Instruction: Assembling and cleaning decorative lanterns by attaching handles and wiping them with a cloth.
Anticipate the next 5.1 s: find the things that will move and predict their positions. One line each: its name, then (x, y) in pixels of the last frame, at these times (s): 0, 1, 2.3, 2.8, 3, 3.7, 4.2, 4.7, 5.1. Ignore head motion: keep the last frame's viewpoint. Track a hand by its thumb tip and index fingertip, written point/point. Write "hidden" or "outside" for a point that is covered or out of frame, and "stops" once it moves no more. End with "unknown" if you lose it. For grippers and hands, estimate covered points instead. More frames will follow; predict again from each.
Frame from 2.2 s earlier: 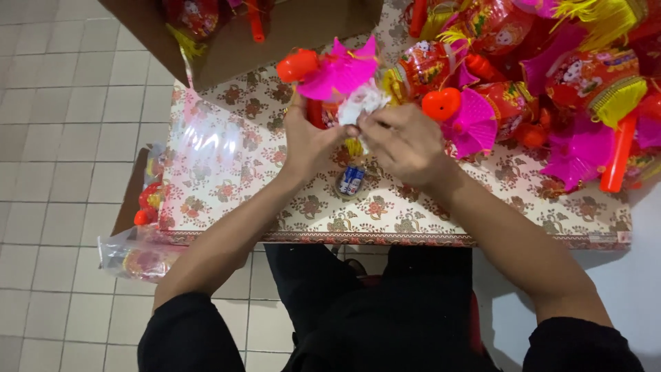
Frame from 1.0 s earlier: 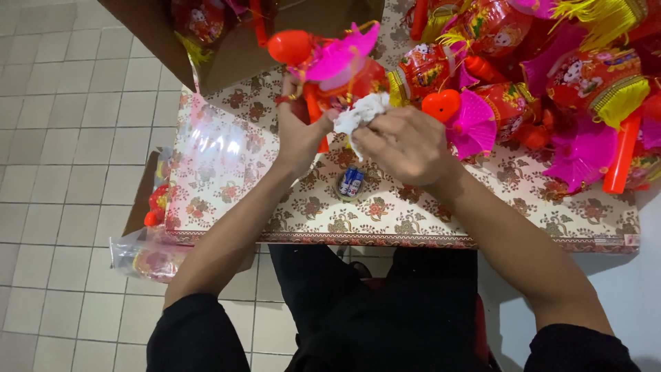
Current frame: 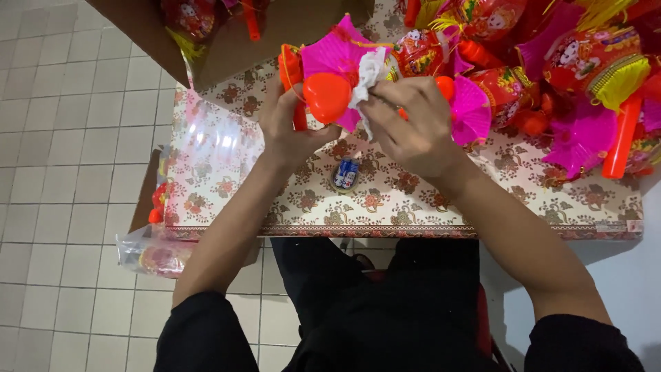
red lantern with pink top and yellow tassel: (341, 74) (354, 90) (383, 122) (304, 70) (324, 68) (640, 6) outside outside hidden
crumpled white cloth: (369, 76) (396, 107) (405, 96) (351, 123) (336, 128) stops
left hand: (343, 113)/(308, 86) (355, 139)/(332, 94) (367, 154)/(346, 128) (284, 83)/(274, 61) (303, 92)/(297, 56) outside outside outside (332, 3)/(319, 23)
right hand: (361, 103)/(366, 96) (399, 59)/(399, 56) (399, 75)/(401, 80) (344, 114)/(354, 74) (354, 109)/(372, 39) (612, 32)/outside outside outside (364, 64)/(375, 46)

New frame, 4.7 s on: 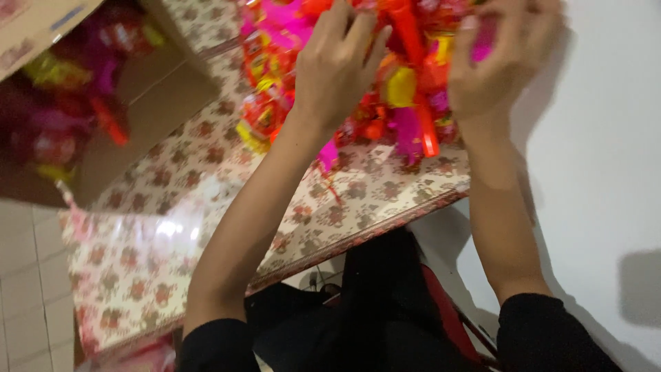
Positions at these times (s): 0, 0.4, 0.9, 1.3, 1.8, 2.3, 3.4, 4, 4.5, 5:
red lantern with pink top and yellow tassel: (50, 143) (50, 143) (53, 109) (101, 138) (119, 178) (90, 193) (101, 195) stops
orange-red handle tube: hidden hidden (118, 103) (156, 116) (225, 158) (234, 161) (236, 145) (242, 151) stops
small orange-red handle cap: hidden hidden hidden hidden hidden (205, 177) (204, 160) (204, 163) (205, 165) (199, 166)
left hand: (384, 25)/(368, 33) (164, 104)/(160, 122) (100, 118)/(51, 105) (124, 151)/(77, 121) (85, 176)/(109, 143) (55, 192)/(70, 170) (216, 162)/(201, 151) (218, 170)/(207, 149) (211, 169)/(199, 158) (212, 170)/(199, 155)
right hand: (474, 19)/(483, 18) (216, 138)/(220, 122) (211, 147)/(214, 141) (220, 159)/(222, 157) (221, 181)/(197, 142) (215, 179)/(220, 158) (238, 155)/(227, 136) (228, 166)/(235, 138) (246, 153)/(249, 145) (240, 166)/(236, 145)

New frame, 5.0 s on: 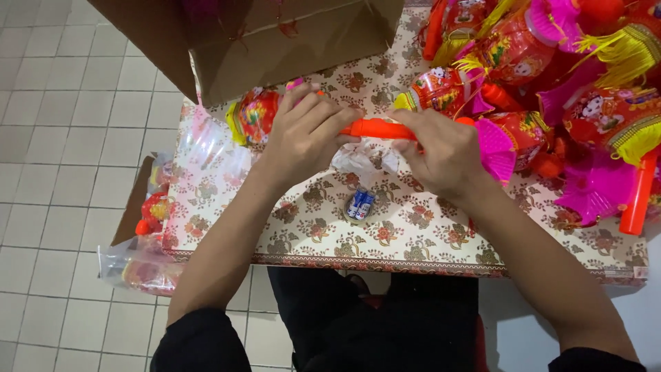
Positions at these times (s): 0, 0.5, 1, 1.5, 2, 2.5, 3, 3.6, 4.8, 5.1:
orange-red handle tube: (386, 129) (387, 132) (389, 138) (387, 136) (388, 136) (387, 139) (326, 117) (348, 126) (363, 149) (366, 152)
small orange-red handle cap: (351, 128) (352, 129) (355, 134) (351, 131) (335, 114) (358, 117) stops
blue and white battery: (356, 204) (356, 204) (356, 204) (356, 204) (356, 204) (356, 204) (356, 204) (363, 189) (404, 145) (399, 151)
blue and white battery: (365, 207) (365, 207) (365, 207) (365, 207) (365, 207) (365, 207) (365, 207) (373, 186) (400, 164) (400, 161)
left hand: (365, 138)/(356, 116) (366, 139)/(357, 115) (369, 145)/(362, 122) (365, 138)/(347, 128) (335, 112)/(326, 122) (367, 144)/(376, 123) (347, 123)/(327, 107) (361, 135)/(365, 112) (383, 158)/(388, 137) (383, 163)/(390, 141)
right hand: (393, 146)/(389, 119) (384, 142)/(390, 115) (387, 142)/(388, 124) (384, 146)/(389, 133) (399, 131)/(394, 125) (376, 150)/(393, 124) (361, 185)/(369, 173) (366, 196)/(367, 182) (404, 150)/(407, 130) (392, 157)/(395, 139)

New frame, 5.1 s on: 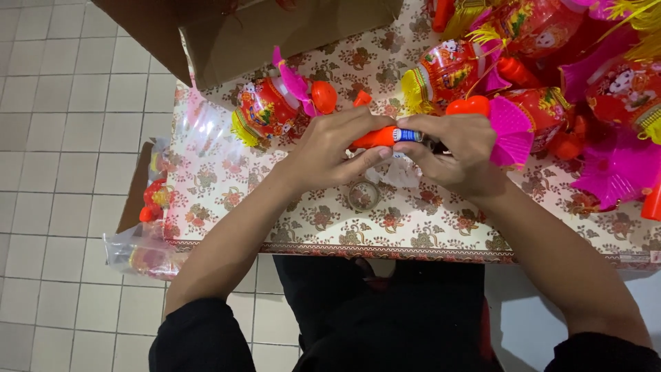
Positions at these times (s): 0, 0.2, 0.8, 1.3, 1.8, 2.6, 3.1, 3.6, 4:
orange-red handle tube: (372, 137) (373, 139) (376, 137) (372, 142) (441, 83) (402, 102) (404, 99) (408, 107) (411, 99)
blue and white battery: (408, 146) (408, 144) (407, 138) (373, 140) (455, 53) (366, 91) hidden hidden hidden
left hand: (390, 149)/(398, 125) (389, 149)/(397, 125) (391, 147)/(399, 126) (366, 148)/(405, 121) (356, 122)/(365, 104) (360, 107)/(362, 80) (355, 106)/(369, 89) (358, 106)/(362, 82) (357, 107)/(363, 90)
right hand: (400, 143)/(402, 122) (394, 147)/(395, 123) (402, 150)/(423, 141) (366, 154)/(393, 103) (427, 110)/(428, 93) (417, 112)/(407, 88) (429, 94)/(402, 80) (407, 123)/(416, 94) (437, 96)/(437, 77)

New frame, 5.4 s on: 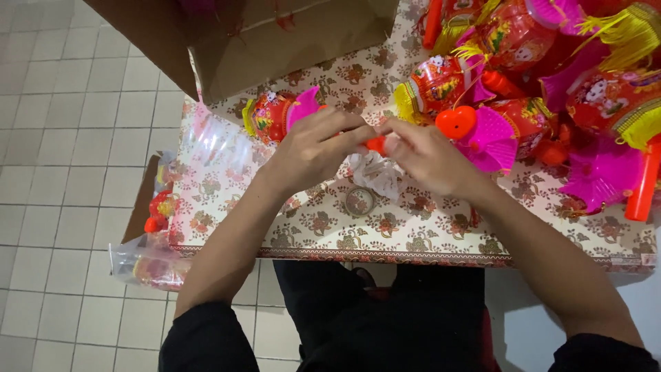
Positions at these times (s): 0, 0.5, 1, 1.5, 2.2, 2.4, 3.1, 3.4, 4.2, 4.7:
red lantern with pink top and yellow tassel: (275, 116) (275, 116) (304, 122) (345, 116) (332, 107) (334, 104) (337, 111) (333, 110) (286, 103) (288, 102)
orange-red handle tube: (380, 146) (388, 150) (381, 102) (399, 83) (384, 100) (382, 93) (380, 94) (383, 93) (380, 121) (396, 119)
small orange-red handle cap: hidden hidden (369, 82) (393, 62) (374, 81) (375, 78) (373, 77) (374, 75) (356, 113) (379, 117)
left hand: (370, 147)/(375, 137) (355, 131)/(367, 118) (296, 82)/(304, 106) (282, 72)/(325, 53) (270, 60)/(326, 49) (280, 61)/(320, 52) (278, 64)/(335, 53) (272, 64)/(310, 49) (275, 59)/(277, 50) (396, 126)/(382, 107)
right hand: (390, 142)/(377, 152) (385, 130)/(381, 164) (388, 117)/(378, 97) (407, 101)/(391, 83) (400, 97)/(373, 117) (395, 109)/(373, 111) (391, 104)/(394, 75) (393, 105)/(393, 75) (381, 129)/(377, 108) (402, 118)/(409, 119)

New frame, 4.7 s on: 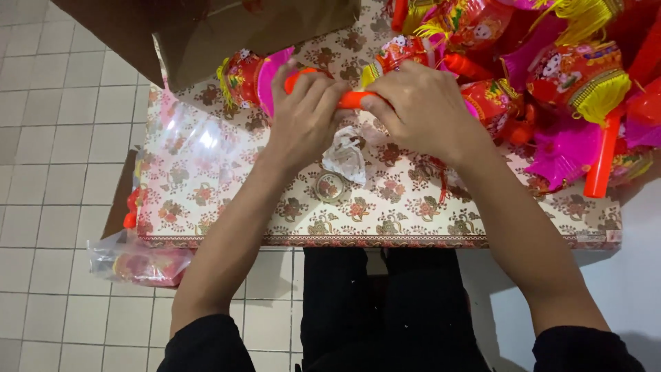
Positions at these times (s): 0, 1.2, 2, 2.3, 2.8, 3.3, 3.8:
orange-red handle tube: (359, 100) (353, 107) (348, 111) (351, 105) (354, 111) (356, 163) (347, 169)
small orange-red handle cap: (342, 99) (328, 103) (331, 109) (328, 106) (314, 97) (307, 86) (308, 88)
blue and white battery: hidden hidden hidden hidden (335, 110) (339, 176) (326, 186)
left hand: (357, 107)/(345, 88) (327, 104)/(323, 101) (324, 97)/(320, 107) (341, 119)/(334, 98) (305, 89)/(310, 97) (298, 83)/(306, 85) (303, 83)/(307, 85)
right hand: (364, 99)/(374, 101) (351, 111)/(352, 93) (348, 111)/(343, 95) (345, 104)/(348, 90) (348, 109)/(347, 95) (358, 170)/(335, 171) (356, 183)/(332, 169)

